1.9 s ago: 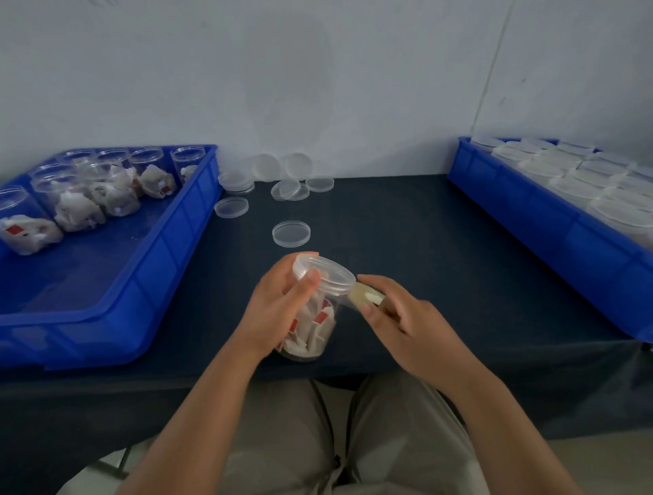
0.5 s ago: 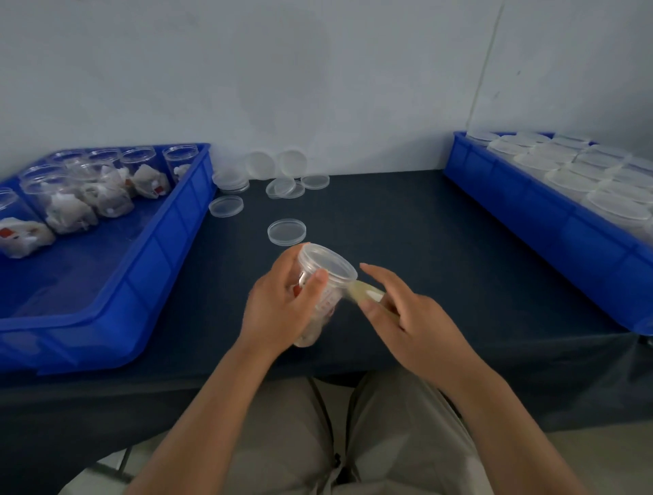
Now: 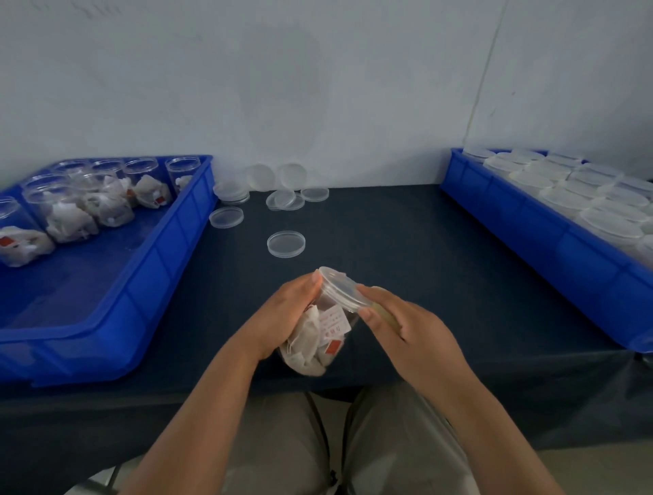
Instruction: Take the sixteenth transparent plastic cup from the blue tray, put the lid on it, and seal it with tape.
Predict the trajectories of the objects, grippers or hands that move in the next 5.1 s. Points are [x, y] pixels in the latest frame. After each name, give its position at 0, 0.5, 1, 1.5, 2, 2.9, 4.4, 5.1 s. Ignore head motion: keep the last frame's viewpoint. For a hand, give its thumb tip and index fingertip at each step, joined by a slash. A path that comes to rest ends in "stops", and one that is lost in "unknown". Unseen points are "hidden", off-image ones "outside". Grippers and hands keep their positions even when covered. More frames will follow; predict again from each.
clear lidded cup of tea bags: [322, 322] [328, 310] [323, 317] [327, 319] [326, 312] [333, 318] [325, 300] [317, 313]
roll of yellowish tape: [384, 313] [387, 311] [386, 307] [387, 316] [380, 320] [391, 319] hidden [398, 300]
left hand: [325, 265]/[349, 275] [361, 307]/[326, 261] [320, 274]/[335, 271] [329, 267]/[338, 262] [349, 302]/[320, 261] [354, 297]/[342, 257] [360, 288]/[313, 250] [327, 287]/[300, 257]
right hand: [370, 310]/[360, 281] [360, 313]/[359, 283] [376, 316]/[375, 269] [374, 312]/[366, 284] [355, 319]/[363, 274] [368, 315]/[366, 285] [369, 284]/[361, 298] [360, 306]/[353, 290]

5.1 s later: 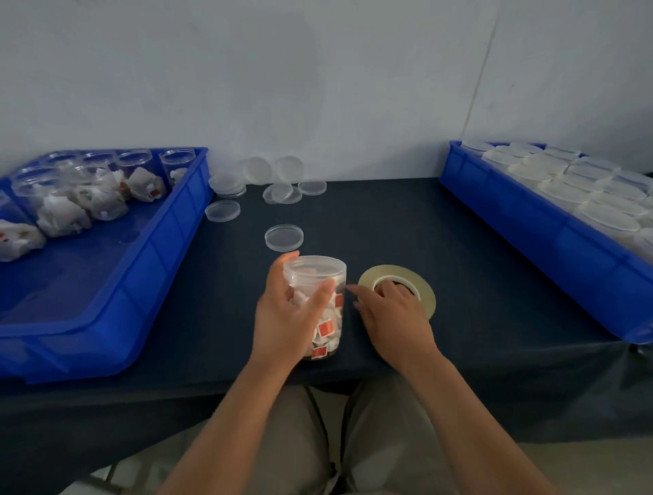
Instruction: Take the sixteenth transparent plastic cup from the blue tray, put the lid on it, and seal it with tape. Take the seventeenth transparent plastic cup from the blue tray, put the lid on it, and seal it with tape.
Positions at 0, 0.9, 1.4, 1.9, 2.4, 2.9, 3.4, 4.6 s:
clear lidded cup of tea bags: [317, 307] [319, 307] [314, 308] [401, 227] [442, 182] [475, 145] [504, 113] [504, 113]
left hand: [327, 281]/[300, 251] [284, 263]/[306, 249] [273, 271]/[296, 251] [275, 274]/[291, 270] unknown
right hand: [360, 300]/[352, 284] [345, 268]/[335, 242] [321, 277]/[326, 250] [383, 230]/[418, 185] unknown

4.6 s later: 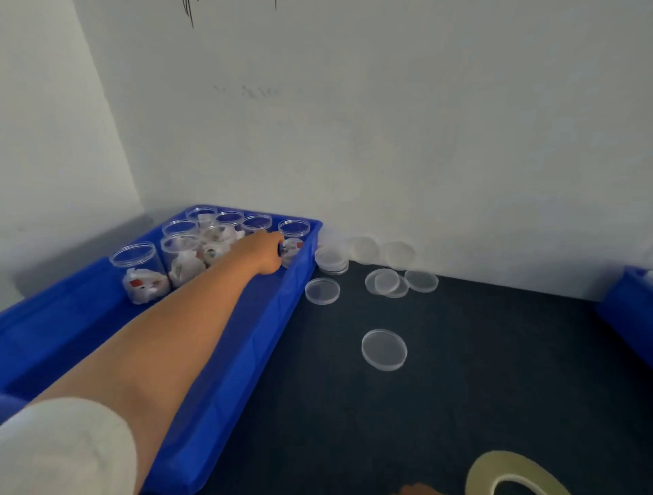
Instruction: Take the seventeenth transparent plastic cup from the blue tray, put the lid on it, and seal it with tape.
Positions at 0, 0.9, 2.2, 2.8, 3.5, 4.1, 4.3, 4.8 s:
clear plastic cup of tea bags: [293, 243] hidden [435, 457] [429, 477] [443, 475] outside [435, 472] [447, 490]
round clear plastic lid: [384, 349] [384, 349] [401, 363] [420, 440] [435, 436] [427, 461] [433, 439] [443, 452]

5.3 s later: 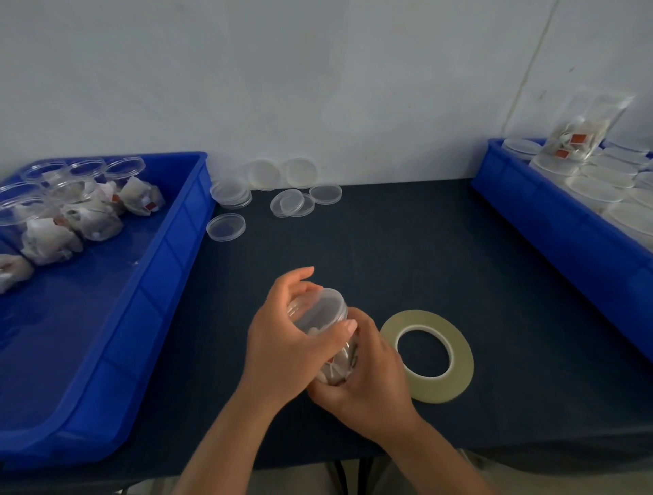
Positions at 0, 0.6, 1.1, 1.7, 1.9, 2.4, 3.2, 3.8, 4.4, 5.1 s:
roll of yellowish tape: [425, 355] [425, 355] [425, 355] [429, 351] [403, 344] [396, 344] [401, 327] [389, 331] [384, 329] [392, 318]
clear plastic cup of tea bags: [331, 346] [332, 343] [331, 338] [314, 329] [314, 329] [314, 329] [314, 329] [323, 339] [322, 337] [311, 334]
round clear plastic lid: [317, 311] [319, 318] [325, 312] [313, 304] [313, 304] [313, 304] [313, 304] [331, 298] [329, 295] [321, 292]
left hand: [354, 330]/[317, 269] [363, 345]/[306, 269] [359, 342]/[320, 258] [334, 342]/[281, 248] [334, 338]/[323, 316] [378, 345]/[378, 340] [329, 332]/[273, 288] [338, 307]/[308, 260] [356, 319]/[309, 268] [321, 306]/[303, 266]
right hand: [299, 374]/[330, 312] [295, 372]/[341, 307] [296, 377]/[342, 294] [381, 367]/[418, 370] [411, 333]/[413, 362] [400, 359]/[392, 356] [400, 334]/[381, 337] [364, 321]/[355, 330] [360, 318]/[355, 331] [379, 311]/[372, 299]

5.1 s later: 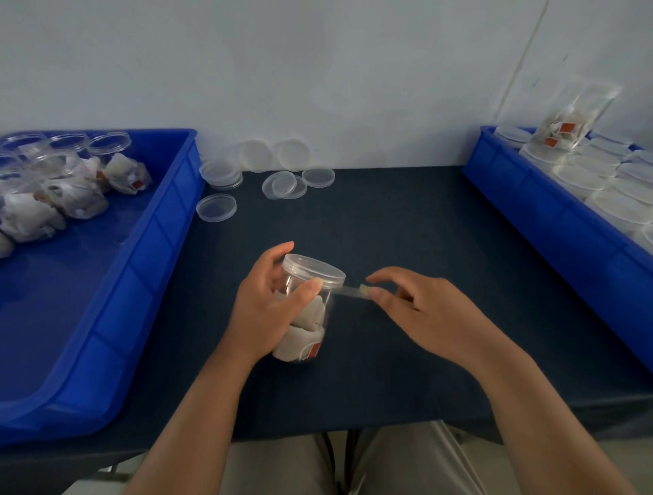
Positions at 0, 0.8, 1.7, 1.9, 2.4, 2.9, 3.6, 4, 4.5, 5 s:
roll of yellowish tape: [384, 296] [379, 301] [367, 303] [371, 304] [370, 309] [377, 298] [385, 299] [367, 307] [358, 305] [364, 312]
clear plastic cup of tea bags: [305, 310] [318, 326] [300, 330] [303, 325] [307, 319] [295, 321] [311, 323] [302, 316] [295, 329] [307, 323]
round clear plastic lid: [314, 270] [325, 284] [314, 290] [319, 283] [318, 279] [305, 278] [319, 284] [311, 279] [306, 285] [315, 283]
left hand: [315, 283]/[296, 245] [319, 279]/[321, 288] [295, 275]/[316, 281] [301, 270]/[304, 268] [337, 293]/[303, 265] [289, 271]/[307, 278] [353, 309]/[308, 260] [321, 294]/[297, 257] [286, 278]/[312, 275] [348, 309]/[304, 254]
right hand: [372, 288]/[365, 278] [356, 299]/[346, 281] [348, 303]/[336, 273] [353, 298]/[341, 274] [352, 305]/[347, 281] [362, 299]/[354, 271] [353, 307]/[345, 280] [352, 308]/[347, 274] [341, 302]/[329, 275] [345, 308]/[337, 277]

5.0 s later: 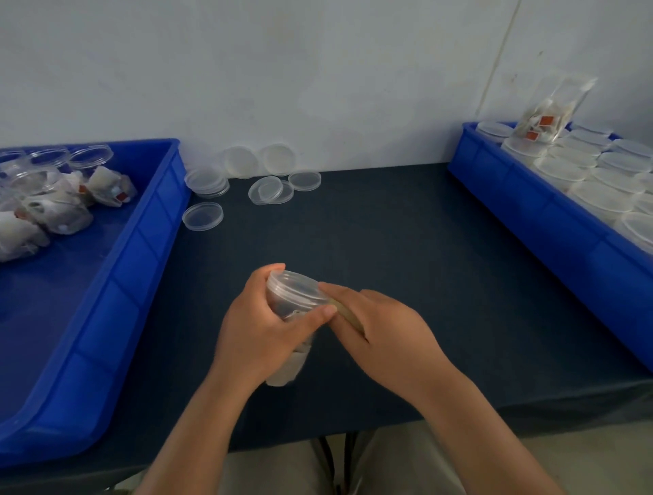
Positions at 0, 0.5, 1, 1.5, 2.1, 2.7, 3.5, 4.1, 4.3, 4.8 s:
roll of yellowish tape: [349, 315] [360, 302] [359, 299] [383, 294] [392, 282] [387, 290] stops
clear plastic cup of tea bags: [292, 330] [275, 325] [292, 333] [294, 330] [290, 318] [292, 318] [293, 328] [294, 329] [295, 328] [308, 325]
round clear plastic lid: [299, 289] [282, 282] [300, 293] [303, 293] [288, 273] [286, 275] [290, 281] [290, 281] [291, 281] [301, 296]
left hand: [332, 313]/[289, 260] [278, 283]/[280, 263] [316, 324]/[302, 274] [324, 322]/[303, 271] [295, 285]/[288, 258] [286, 280]/[283, 266] [282, 275]/[308, 280] [283, 278]/[305, 280] [282, 278]/[298, 277] [279, 285]/[296, 272]
right hand: [330, 312]/[323, 281] [344, 306]/[334, 303] [343, 302]/[347, 322] [345, 286]/[338, 288] [357, 296]/[349, 267] [320, 279]/[320, 284] [309, 272]/[302, 261] [328, 271]/[310, 255] [330, 272]/[308, 258] [277, 334]/[292, 268]

